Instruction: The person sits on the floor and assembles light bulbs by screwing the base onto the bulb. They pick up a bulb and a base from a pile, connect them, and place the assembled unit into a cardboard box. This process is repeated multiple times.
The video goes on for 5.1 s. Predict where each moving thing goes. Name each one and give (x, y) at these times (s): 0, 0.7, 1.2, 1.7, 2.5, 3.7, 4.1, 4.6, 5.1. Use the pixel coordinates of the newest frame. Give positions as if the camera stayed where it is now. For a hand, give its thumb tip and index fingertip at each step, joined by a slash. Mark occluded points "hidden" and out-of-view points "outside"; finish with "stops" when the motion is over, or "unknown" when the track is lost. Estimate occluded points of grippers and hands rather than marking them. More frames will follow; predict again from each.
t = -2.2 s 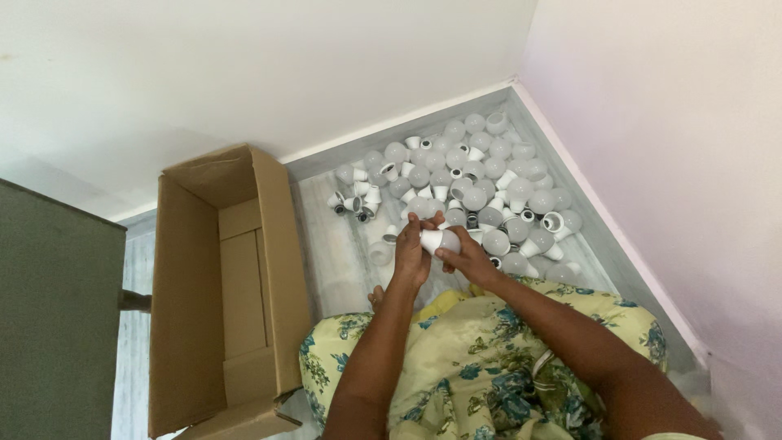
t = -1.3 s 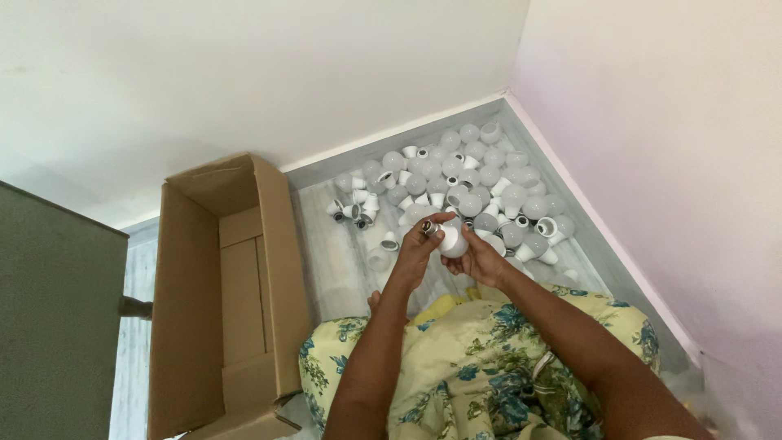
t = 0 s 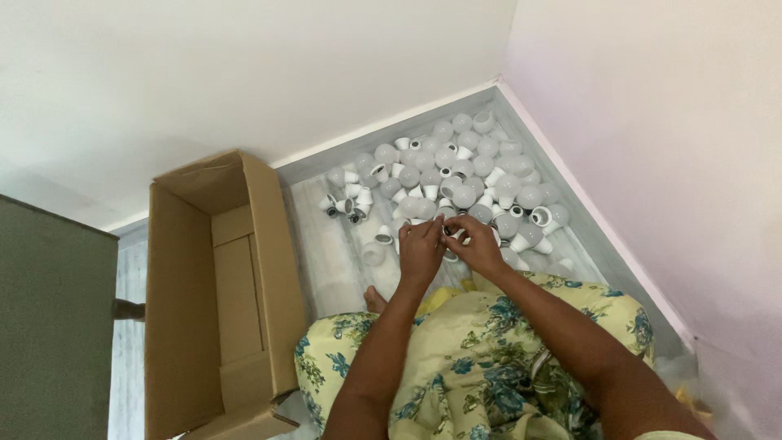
white light bulb with metal cap: (437, 232) (436, 235) (427, 225) (241, 219) (259, 270) hidden (252, 306) hidden hidden
open cardboard box: (222, 295) (222, 295) (222, 295) (222, 295) (222, 295) (215, 322) (211, 322) (210, 320) (245, 299)
left hand: (445, 241)/(444, 217) (443, 247)/(438, 222) (434, 233)/(423, 212) (256, 218)/(226, 207) (272, 270)/(260, 264) (278, 351)/(272, 366) (283, 328)/(275, 342) (268, 293)/(255, 272) (301, 313)/(292, 282)
right hand: (444, 240)/(445, 223) (451, 241)/(448, 224) (451, 232)/(451, 215) (452, 245)/(453, 240) (449, 265)/(446, 254) (448, 272)/(447, 260) (448, 277)/(447, 266) stops

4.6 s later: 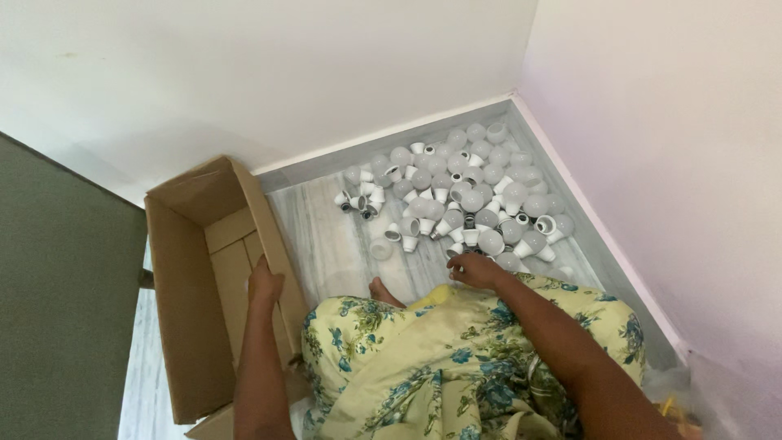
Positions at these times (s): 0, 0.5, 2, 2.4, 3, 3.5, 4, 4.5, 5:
open cardboard box: (225, 293) (259, 276) (260, 265) stops
frosted bulb dome: (411, 226) (411, 226) (411, 226) (404, 221) (454, 226) (452, 227) (447, 220) (440, 229) (439, 228)
left hand: (280, 274)/(270, 254) (308, 294)/(303, 265) (413, 230)/(412, 223) (397, 225)/(398, 228) (447, 229)/(444, 231) (440, 218)/(445, 225) (443, 209)/(447, 204) (440, 213)/(442, 216) (441, 211)/(444, 211)
right hand: (451, 276)/(449, 266) (450, 277)/(449, 268) (445, 271)/(441, 261) (446, 268)/(442, 259) (447, 241)/(447, 209) (447, 239)/(446, 206) (451, 232)/(454, 218) (443, 238)/(446, 240) (443, 241)/(438, 241)

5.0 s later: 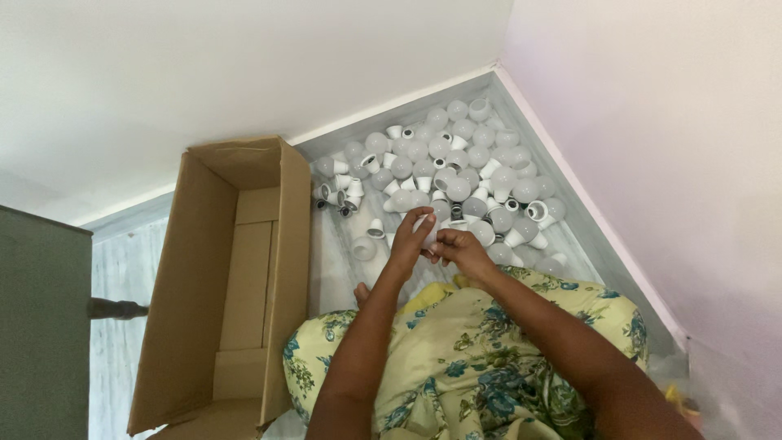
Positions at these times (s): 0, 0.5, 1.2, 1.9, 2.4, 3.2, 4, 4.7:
frosted bulb dome: (426, 233) (427, 234) (392, 215) (324, 202) (332, 199) (344, 203) (432, 233) (418, 250)
white plastic bulb base: (396, 242) (396, 242) (396, 242) (396, 242) (397, 242) (405, 248) (456, 213) (455, 215)
left hand: (428, 218)/(431, 214) (432, 218)/(436, 222) (410, 220)/(391, 199) (323, 190)/(315, 186) (325, 187)/(324, 183) (343, 192)/(338, 186) (447, 242)/(446, 221) (430, 252)/(426, 248)
right hand: (432, 248)/(427, 248) (429, 252)/(424, 253) (445, 239)/(444, 229) (406, 253)/(397, 235) (406, 257)/(398, 247) (404, 254)/(397, 243) (460, 202)/(455, 204) (448, 213)/(457, 203)

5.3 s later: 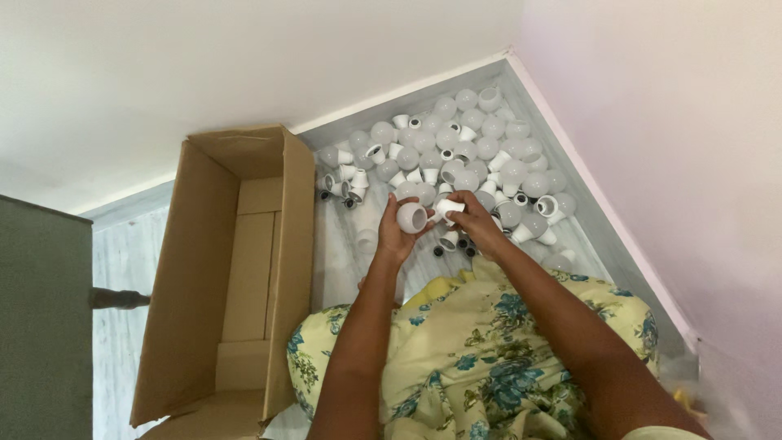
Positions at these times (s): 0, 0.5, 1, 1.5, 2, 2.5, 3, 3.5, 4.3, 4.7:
frosted bulb dome: (412, 218) (409, 212) (416, 214) (416, 213) (422, 214) (433, 215) (426, 213) stops
white plastic bulb base: (450, 210) (439, 212) (432, 214) (437, 215) (457, 210) (454, 210) (446, 213) (443, 216) (448, 217) (442, 214)
left hand: (390, 196)/(414, 201) (388, 192)/(409, 195) (414, 198)/(420, 194) (411, 196)/(418, 193) (411, 196)/(423, 193) (427, 202)/(434, 194) (413, 198)/(426, 193) (413, 199)/(428, 196) (421, 199)/(428, 196) (412, 199)/(423, 194)
right hand: (448, 214)/(447, 199) (440, 227)/(440, 201) (434, 232)/(437, 199) (439, 230)/(444, 202) (443, 217)/(448, 200) (452, 207)/(455, 200) (440, 226)/(443, 201) stops

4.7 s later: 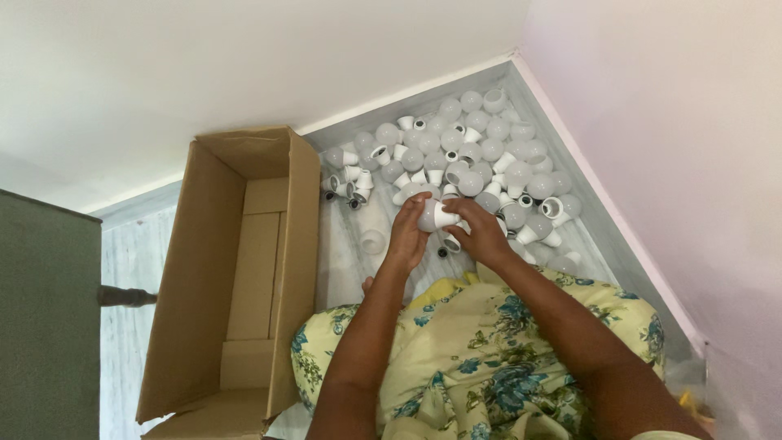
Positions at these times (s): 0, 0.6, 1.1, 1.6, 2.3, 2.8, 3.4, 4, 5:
left hand: (416, 200)/(428, 195) (414, 199)/(429, 198) (419, 202)/(430, 199) (418, 200)/(429, 196) (417, 205)/(426, 202) (418, 201)/(429, 199) (415, 202)/(428, 203) (417, 202)/(428, 204) (440, 211)/(436, 204)
right hand: (446, 229)/(447, 209) (448, 232)/(442, 217) (444, 232)/(444, 212) (440, 232)/(446, 199) (444, 235)/(437, 217) (443, 227)/(446, 207) (449, 234)/(434, 222) (447, 234)/(434, 225) (450, 219)/(445, 220)

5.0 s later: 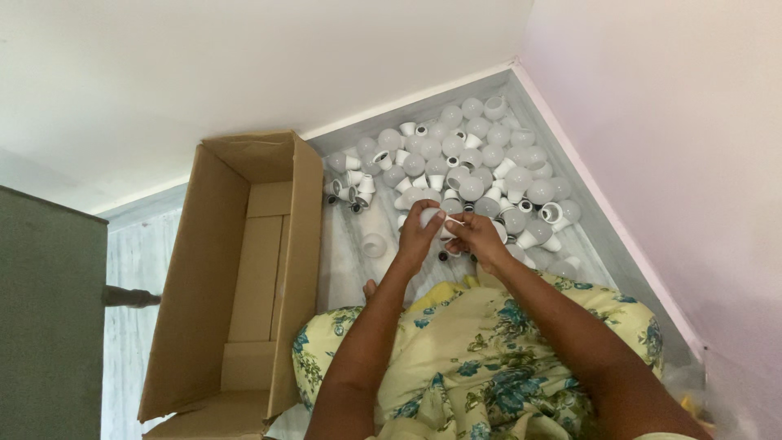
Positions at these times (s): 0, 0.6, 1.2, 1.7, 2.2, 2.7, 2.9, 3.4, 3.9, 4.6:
left hand: (442, 214)/(437, 208) (448, 223)/(441, 209) (435, 212)/(435, 206) (424, 203)/(429, 197) (424, 202)/(429, 191) (428, 204)/(432, 193) (428, 203)/(432, 193) (431, 205)/(434, 195) stops
right hand: (451, 222)/(447, 223) (449, 223)/(447, 223) (441, 233)/(446, 212) (444, 227)/(448, 203) (465, 211)/(457, 202) (459, 216)/(450, 202) (457, 216)/(451, 201) (458, 214)/(452, 203) (460, 210)/(452, 214) (461, 210)/(452, 219)

